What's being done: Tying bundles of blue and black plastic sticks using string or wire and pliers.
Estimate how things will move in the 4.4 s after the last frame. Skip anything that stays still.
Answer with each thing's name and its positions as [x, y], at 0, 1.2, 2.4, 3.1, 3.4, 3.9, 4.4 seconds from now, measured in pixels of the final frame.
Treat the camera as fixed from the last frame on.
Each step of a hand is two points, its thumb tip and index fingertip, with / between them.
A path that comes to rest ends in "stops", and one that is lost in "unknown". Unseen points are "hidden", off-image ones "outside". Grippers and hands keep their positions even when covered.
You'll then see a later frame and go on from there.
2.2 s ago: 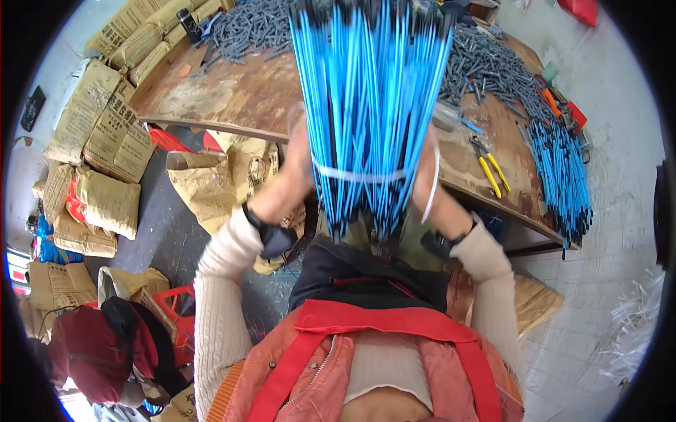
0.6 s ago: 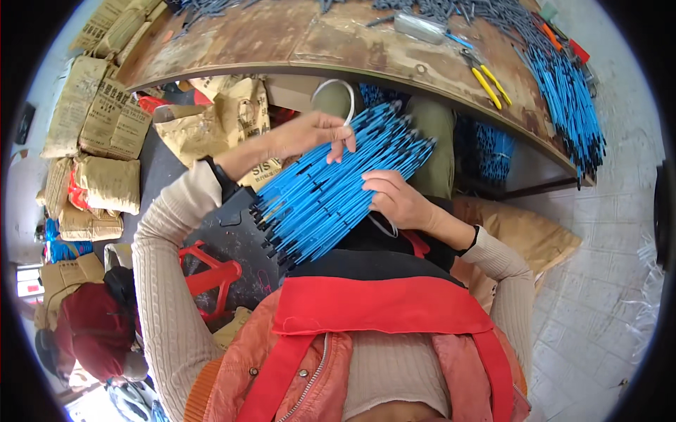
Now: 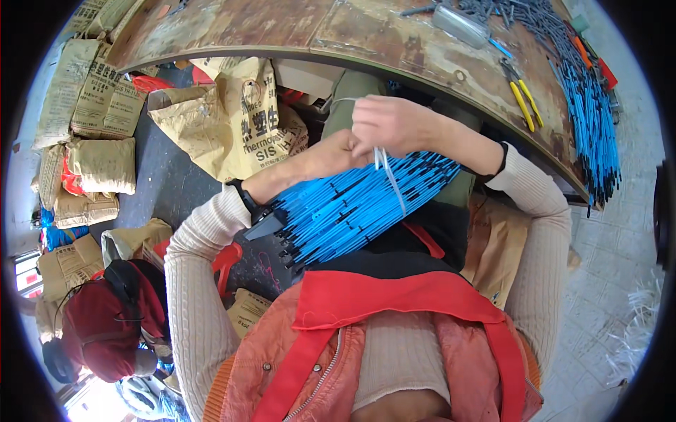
large bundle of blue and black sticks: [354, 206] [361, 171] [361, 195] [367, 165] [377, 163] [379, 166] [387, 162]
white plastic string: [389, 174] [368, 178] [387, 171] [396, 140] [400, 143] [418, 139] [415, 152]
left hand: [379, 157]/[385, 156] [351, 122]/[347, 122] [377, 153]/[379, 151] [397, 119]/[387, 122] [384, 110]/[373, 114] [450, 126]/[431, 138] [436, 133]/[431, 139]
right hand: [360, 155]/[372, 136] [414, 231]/[414, 228] [323, 118]/[343, 121] [441, 147]/[435, 164] [455, 184]/[449, 201] [462, 145]/[455, 153] [446, 152]/[437, 138]

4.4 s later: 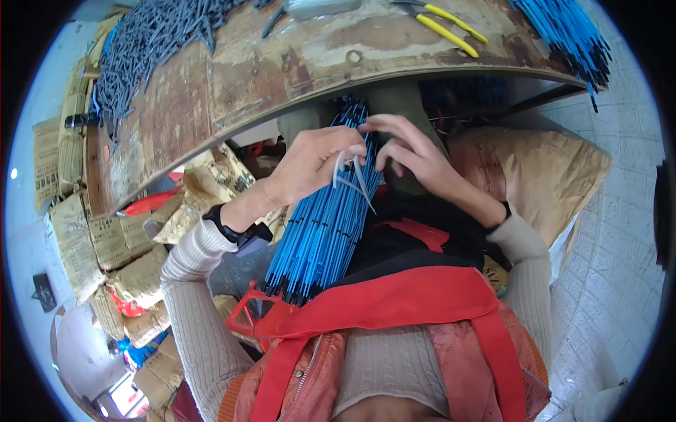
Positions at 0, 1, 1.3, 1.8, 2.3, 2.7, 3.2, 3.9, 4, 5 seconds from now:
large bundle of blue and black sticks: [325, 211] [335, 199] [333, 188] [343, 174] [350, 195] [349, 194] [343, 193] [336, 191] [333, 192] [335, 200]
white plastic string: [349, 181] [334, 171] [331, 161] [338, 156] [359, 164] [359, 165] [352, 165] [338, 160] [334, 161] [349, 173]
left hand: [358, 149]/[361, 153] [283, 134]/[294, 152] [279, 126]/[291, 144] [267, 117]/[272, 129] [368, 154]/[366, 145] [346, 169]/[349, 160] [338, 162]/[332, 154] [325, 155]/[315, 157] [320, 158]/[307, 161] [252, 195]/[264, 184]
right hand: [387, 152]/[372, 140] [373, 164]/[360, 176] [360, 124]/[368, 147] [386, 140]/[393, 165] [374, 158]/[373, 169] [404, 120]/[389, 138] [365, 156]/[367, 160] [361, 165]/[362, 160] [360, 171]/[360, 165] [379, 158]/[342, 148]

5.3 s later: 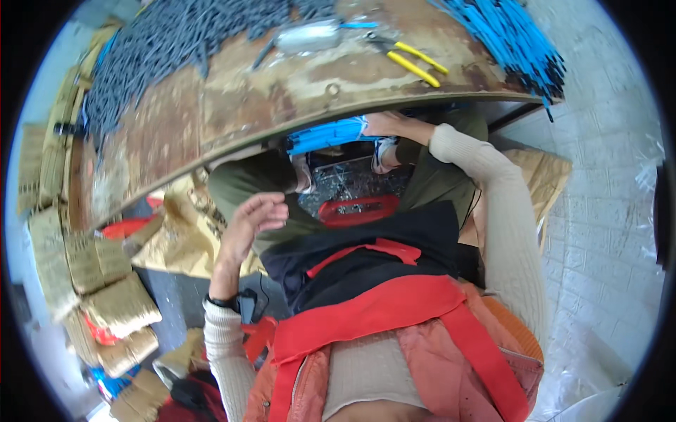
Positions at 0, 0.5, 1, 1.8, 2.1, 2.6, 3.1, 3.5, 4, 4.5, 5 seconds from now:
large bundle of blue and black sticks: [330, 135] hidden hidden [351, 127] [351, 127] hidden hidden hidden hidden hidden hidden
small bunch of blue and black sticks: hidden hidden hidden hidden hidden [498, 25] outside [391, 95] [391, 86] [386, 78] [381, 57]
left hand: [277, 197]/[288, 192] [272, 176]/[283, 172] [277, 171]/[288, 167] [306, 163]/[314, 157] [351, 188]/[360, 186] [400, 161]/[410, 162] [377, 130]/[391, 130] [398, 65]/[389, 42] [372, 47]/[370, 43] [370, 28]/[374, 22] [380, 23]/[377, 9]
right hand: [375, 131]/[372, 114] [430, 136]/[436, 135] [408, 140]/[411, 139] [330, 219]/[325, 207] [411, 218]/[396, 207] [474, 5]/[478, 4] outside [389, 104]/[409, 96] [443, 8]/[441, 5] outside [412, 29]/[422, 20]

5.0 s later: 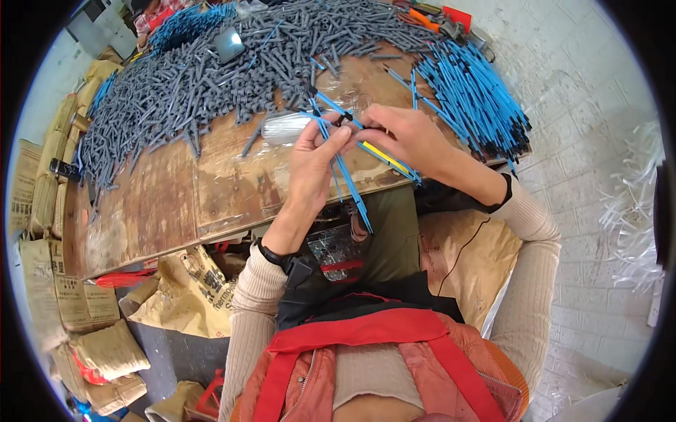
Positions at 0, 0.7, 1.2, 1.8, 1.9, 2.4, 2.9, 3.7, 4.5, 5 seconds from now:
small bunch of blue and black sticks: [338, 164] [346, 190] [328, 191] [335, 200] [335, 192] [296, 193] [325, 200] [324, 190] [332, 211] [296, 205]
hinged blue and black stick: hidden hidden [400, 109] [400, 109] [402, 114] [383, 117] [363, 217] hidden hidden hidden
left hand: [336, 131]/[334, 114] [338, 141]/[339, 134] [309, 146]/[312, 138] [327, 154]/[332, 155] [322, 148]/[332, 151] [281, 145]/[283, 143] [321, 171]/[321, 161] [321, 166]/[325, 160] [320, 177]/[324, 165] [279, 179]/[283, 166]
right hand: [363, 137]/[371, 126] [381, 126]/[381, 113] [494, 92]/[499, 84] [379, 138]/[384, 151] [401, 107]/[413, 112] [385, 118]/[389, 123] [371, 240]/[377, 234] [431, 117]/[440, 120] [424, 88]/[434, 89] [340, 3]/[343, 4]

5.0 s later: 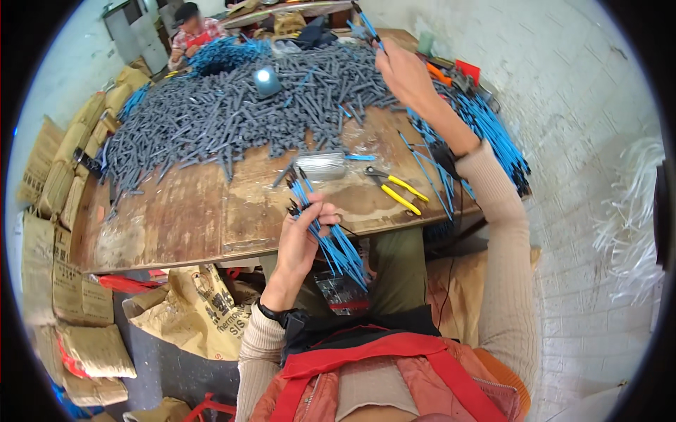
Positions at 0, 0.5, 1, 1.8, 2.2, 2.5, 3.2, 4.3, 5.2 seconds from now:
small bunch of blue and black sticks: [325, 230] [339, 230] [371, 251] [334, 228] [373, 262] [364, 261] [345, 234] [340, 238] [328, 257]
left hand: [313, 205]/[318, 195] [347, 209]/[350, 203] [369, 230]/[368, 220] [335, 202]/[331, 183] [375, 235]/[371, 227] [359, 231]/[358, 221] [343, 196]/[339, 186] [343, 221]/[342, 215] [339, 241]/[332, 232]
right hand: [378, 58]/[380, 59] [382, 233]/[383, 237] [427, 160]/[426, 154] [398, 209]/[393, 207] [402, 258]/[402, 257] [483, 194]/[484, 188] [451, 166]/[458, 165] [429, 140]/[434, 138] [350, 252]/[353, 240]

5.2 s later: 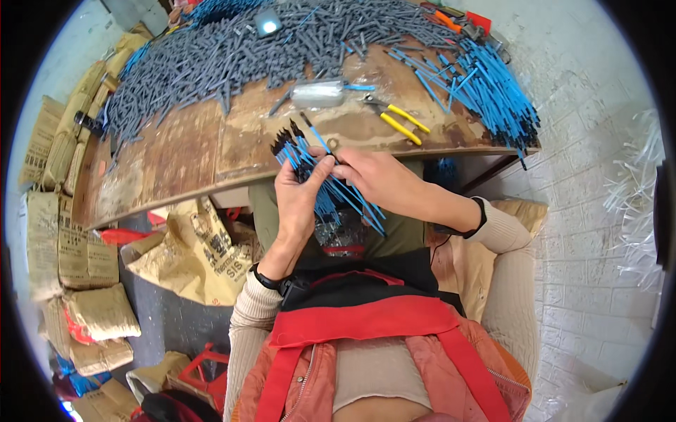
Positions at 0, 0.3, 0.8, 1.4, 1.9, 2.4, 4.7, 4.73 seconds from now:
small bunch of blue and black sticks: [317, 179] [321, 223] [323, 184] [323, 173] [327, 186] [328, 197] [336, 225] [336, 225]
thin metal wire: hidden hidden hidden [312, 74] [301, 128] [344, 159] [338, 195] [337, 195]
left hand: [328, 162]/[322, 154] [331, 218]/[329, 210] [325, 167]/[339, 157] [335, 165]/[341, 149] [341, 175]/[349, 171] [337, 183]/[348, 171] [339, 208]/[356, 210] [340, 208]/[356, 210]
right hand: [339, 174]/[343, 163] [358, 175]/[359, 170] [318, 89]/[321, 86] [319, 79]/[315, 78] [317, 152]/[319, 139] [360, 158]/[351, 144] [365, 203]/[346, 187] [364, 203]/[345, 187]

